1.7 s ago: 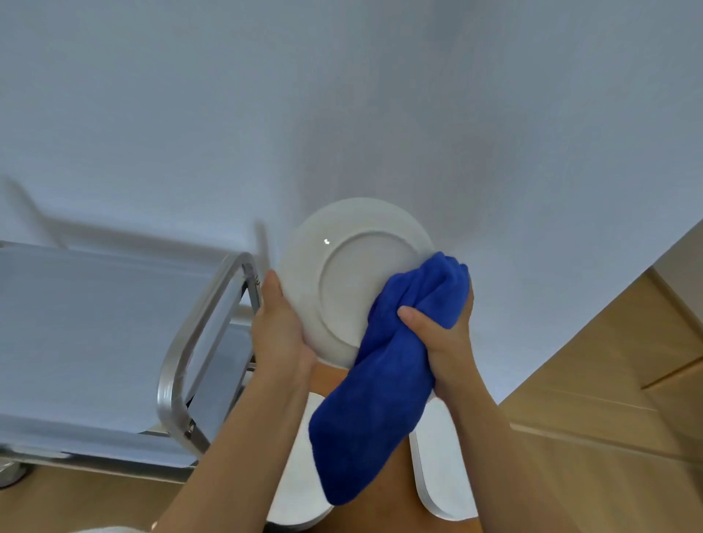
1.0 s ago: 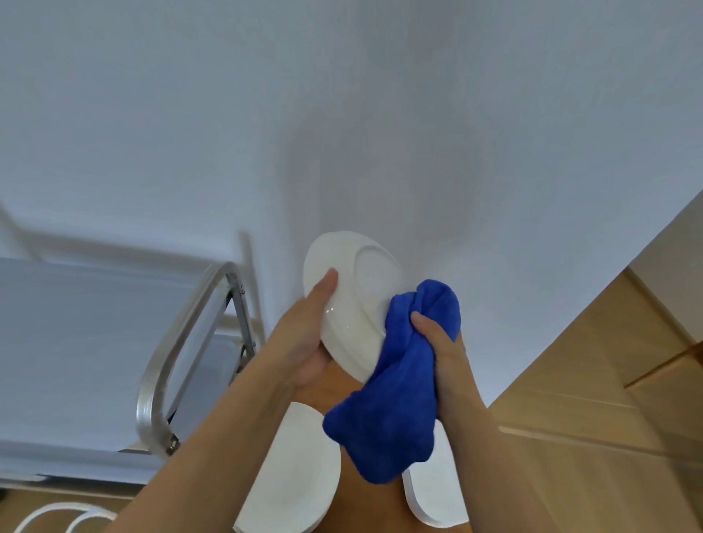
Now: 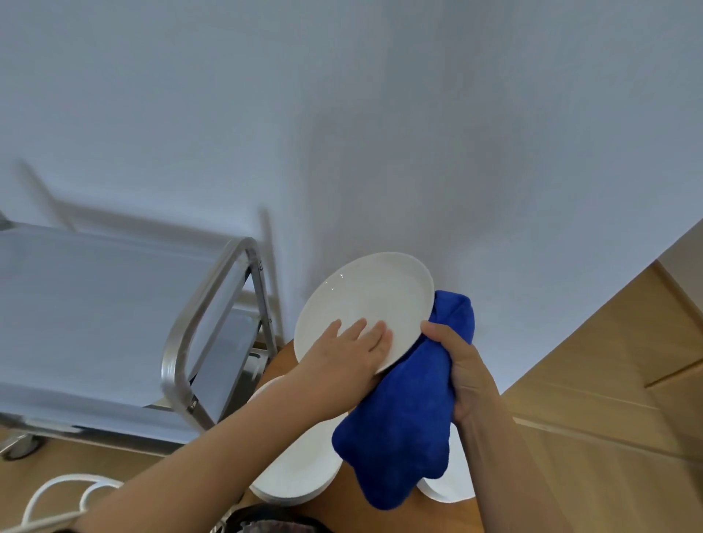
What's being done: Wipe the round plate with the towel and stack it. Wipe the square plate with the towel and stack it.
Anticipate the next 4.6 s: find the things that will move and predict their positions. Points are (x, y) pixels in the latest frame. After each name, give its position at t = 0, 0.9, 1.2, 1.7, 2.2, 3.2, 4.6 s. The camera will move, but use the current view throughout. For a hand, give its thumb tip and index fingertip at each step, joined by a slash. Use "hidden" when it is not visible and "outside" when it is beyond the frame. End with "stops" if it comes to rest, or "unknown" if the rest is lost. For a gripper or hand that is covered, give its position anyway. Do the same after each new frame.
round white plate: (365, 311) (351, 369) (343, 386) (283, 373) (267, 429) (291, 438) (281, 432)
blue towel: (409, 404) (434, 471) (409, 347) (249, 420) outside (370, 468) (525, 490)
white rounded rectangular plate: (450, 470) (450, 470) (450, 470) (450, 470) (450, 470) (450, 470) (521, 394)
left hand: (379, 365)/(387, 322) (277, 317)/(302, 324) (301, 337)/(325, 341) (231, 330)/(260, 347) (227, 382)/(248, 387) (261, 420)/(246, 409) (413, 461)/(412, 467)
right hand: (407, 330)/(404, 321) (437, 373)/(426, 356) (382, 339)/(414, 314) (224, 461)/(225, 421) (357, 494)/(365, 488) (366, 445)/(371, 434) (511, 473)/(512, 468)

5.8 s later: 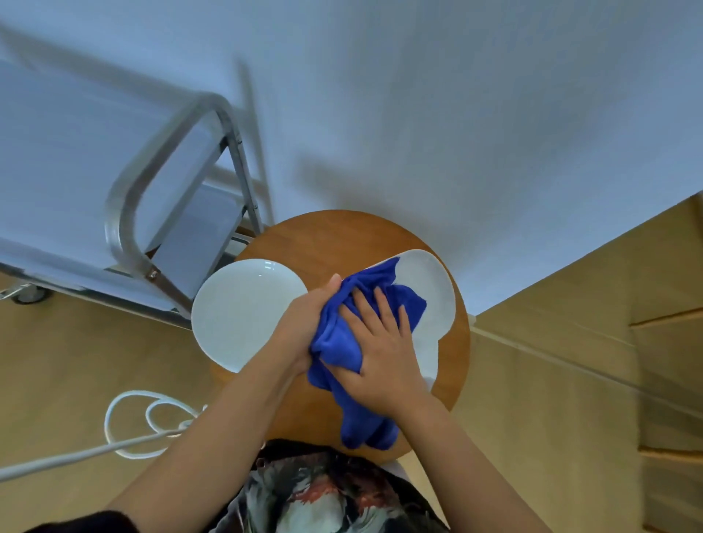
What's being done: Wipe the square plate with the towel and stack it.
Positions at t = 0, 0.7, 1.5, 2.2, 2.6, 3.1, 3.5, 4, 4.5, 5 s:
blue towel: (354, 341) (365, 356) (374, 423) (335, 353) (358, 386) (370, 420) (353, 332) (405, 386) (410, 441) (309, 409)
white rounded rectangular plate: (404, 297) (344, 296) (362, 290) (388, 305) (354, 300) (347, 307) (311, 382) (346, 311) (352, 346) (345, 283)
left hand: (342, 275)/(363, 297) (301, 259)/(316, 274) (318, 244)/(338, 254) (329, 248)/(350, 276) (349, 239)/(368, 262) (271, 235)/(299, 263) (329, 263)/(321, 304) (270, 224)/(292, 269) (325, 262)/(371, 296) (347, 257)/(358, 275)
right hand: (327, 351)/(333, 296) (371, 294)/(425, 278) (372, 341)/(429, 314) (286, 369)/(317, 298) (347, 351)/(370, 320) (417, 356)/(433, 335) (318, 347)/(339, 269) (412, 346)/(417, 347) (413, 345)/(420, 330) (327, 359)/(346, 342)

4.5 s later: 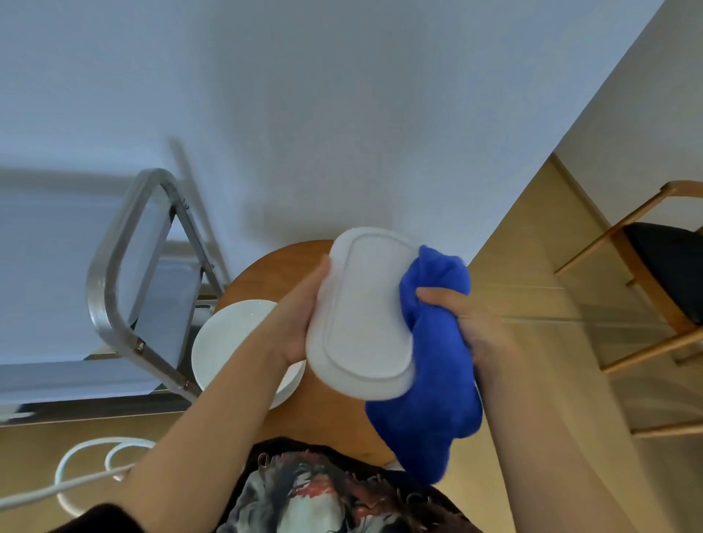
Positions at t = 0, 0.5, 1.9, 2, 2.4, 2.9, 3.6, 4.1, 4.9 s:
blue towel: (434, 368) (350, 379) (407, 315) (385, 324) (371, 410) (413, 395) (415, 387) (434, 365) (388, 336)
white rounded rectangular plate: (367, 313) (344, 269) (366, 346) (365, 349) (379, 362) (359, 398) (364, 386) stops
left hand: (326, 257)/(366, 276) (338, 254)/(350, 266) (341, 304)/(359, 307) (340, 308)/(360, 310) (329, 347)/(340, 357) (313, 388)/(323, 407) (346, 371)/(339, 371) (373, 355)/(368, 369) (354, 324)/(373, 326)
right hand: (411, 295)/(410, 288) (349, 335)/(360, 316) (377, 299)/(396, 286) (358, 317)/(373, 296) (359, 443)/(359, 434) (415, 382)/(415, 384) (419, 369)/(415, 365) (438, 345)/(434, 346) (374, 363)/(372, 332)

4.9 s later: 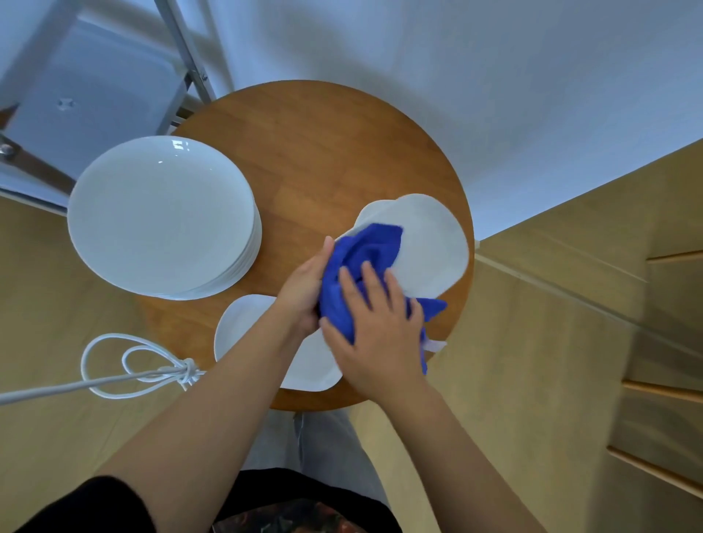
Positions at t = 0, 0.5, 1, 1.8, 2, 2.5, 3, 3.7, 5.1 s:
blue towel: (366, 280) (359, 319) (389, 317) (374, 310) (411, 313) (385, 296) (368, 326) (388, 310) (420, 323)
white rounded rectangular plate: (404, 255) (379, 285) (366, 278) (367, 279) (354, 290) (344, 243) (350, 260) (307, 335) (344, 324)
left hand: (330, 237)/(359, 251) (323, 240)/(346, 260) (311, 230)/(327, 249) (312, 212)/(329, 245) (311, 213)/(315, 245) (333, 248)/(346, 244) (314, 212)/(331, 233) (319, 208)/(361, 265) (371, 328)/(388, 290)
right hand: (323, 311)/(347, 263) (336, 273)/(370, 230) (394, 271)/(435, 239) (364, 375)/(358, 326) (395, 360)/(398, 319) (386, 320)/(385, 317) (383, 374)/(361, 331) (389, 333)/(389, 316) (411, 247)/(402, 238)

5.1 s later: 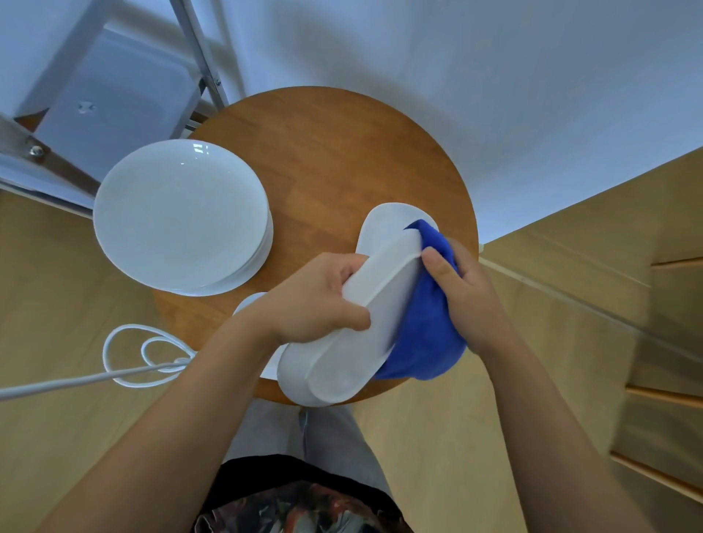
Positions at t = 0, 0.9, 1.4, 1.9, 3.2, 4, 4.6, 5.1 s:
blue towel: (426, 319) (349, 304) (395, 330) (415, 369) (406, 352) (430, 340) (394, 281) (375, 304)
white rounded rectangular plate: (354, 319) (345, 246) (370, 248) (307, 291) (287, 326) stops
white rounded rectangular plate: (387, 229) (387, 229) (387, 229) (387, 229) (387, 229) (404, 226) (429, 203) (408, 208)
left hand: (380, 322)/(397, 286) (317, 218)/(341, 241) (324, 232)/(348, 223) (291, 258)/(305, 259) (366, 282)/(346, 293) (357, 242)/(358, 245) (343, 220)/(370, 246) (339, 232)/(359, 269)
right hand: (418, 246)/(410, 238) (320, 336)/(321, 291) (398, 327)/(420, 288) (453, 316)/(445, 329) (431, 309)/(425, 320) (459, 291)/(449, 300) (358, 272)/(381, 224) (358, 244)/(377, 198)

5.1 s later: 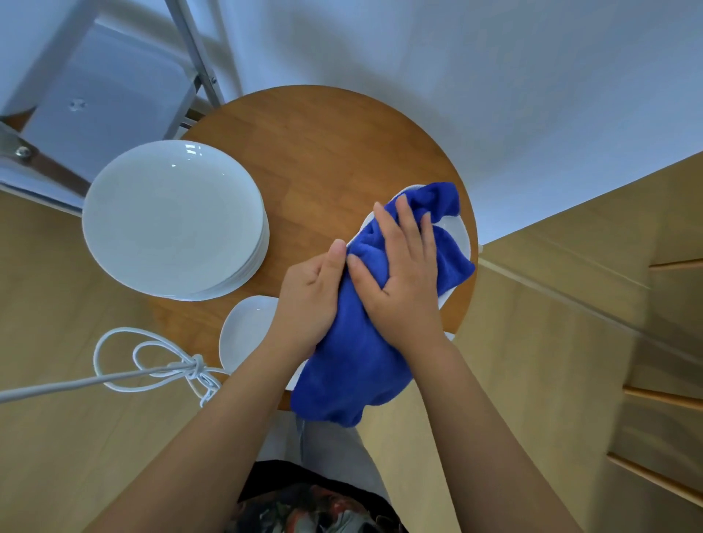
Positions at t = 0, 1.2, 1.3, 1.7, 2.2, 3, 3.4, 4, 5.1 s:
blue towel: (371, 313) (324, 338) (324, 363) (369, 278) (315, 280) (309, 346) (406, 346) (344, 338) (413, 341)
white rounded rectangular plate: (406, 251) (371, 239) (363, 251) (335, 248) (343, 222) (337, 248) (315, 256) (284, 310) (348, 256)
left hand: (335, 238)/(355, 277) (297, 205)/(310, 244) (300, 209)/(311, 247) (303, 217)/(314, 252) (271, 203)/(295, 236) (292, 228)/(304, 244) (286, 256)/(288, 225) (295, 305)/(317, 272) (266, 291)/(316, 248)
right hand: (355, 252)/(374, 204) (324, 319)/(325, 337) (354, 299)/(345, 319) (361, 208)/(410, 187) (251, 338)/(275, 299) (362, 318)/(379, 259) (419, 326)/(439, 310) (312, 323)/(330, 239) (435, 296)/(428, 266)

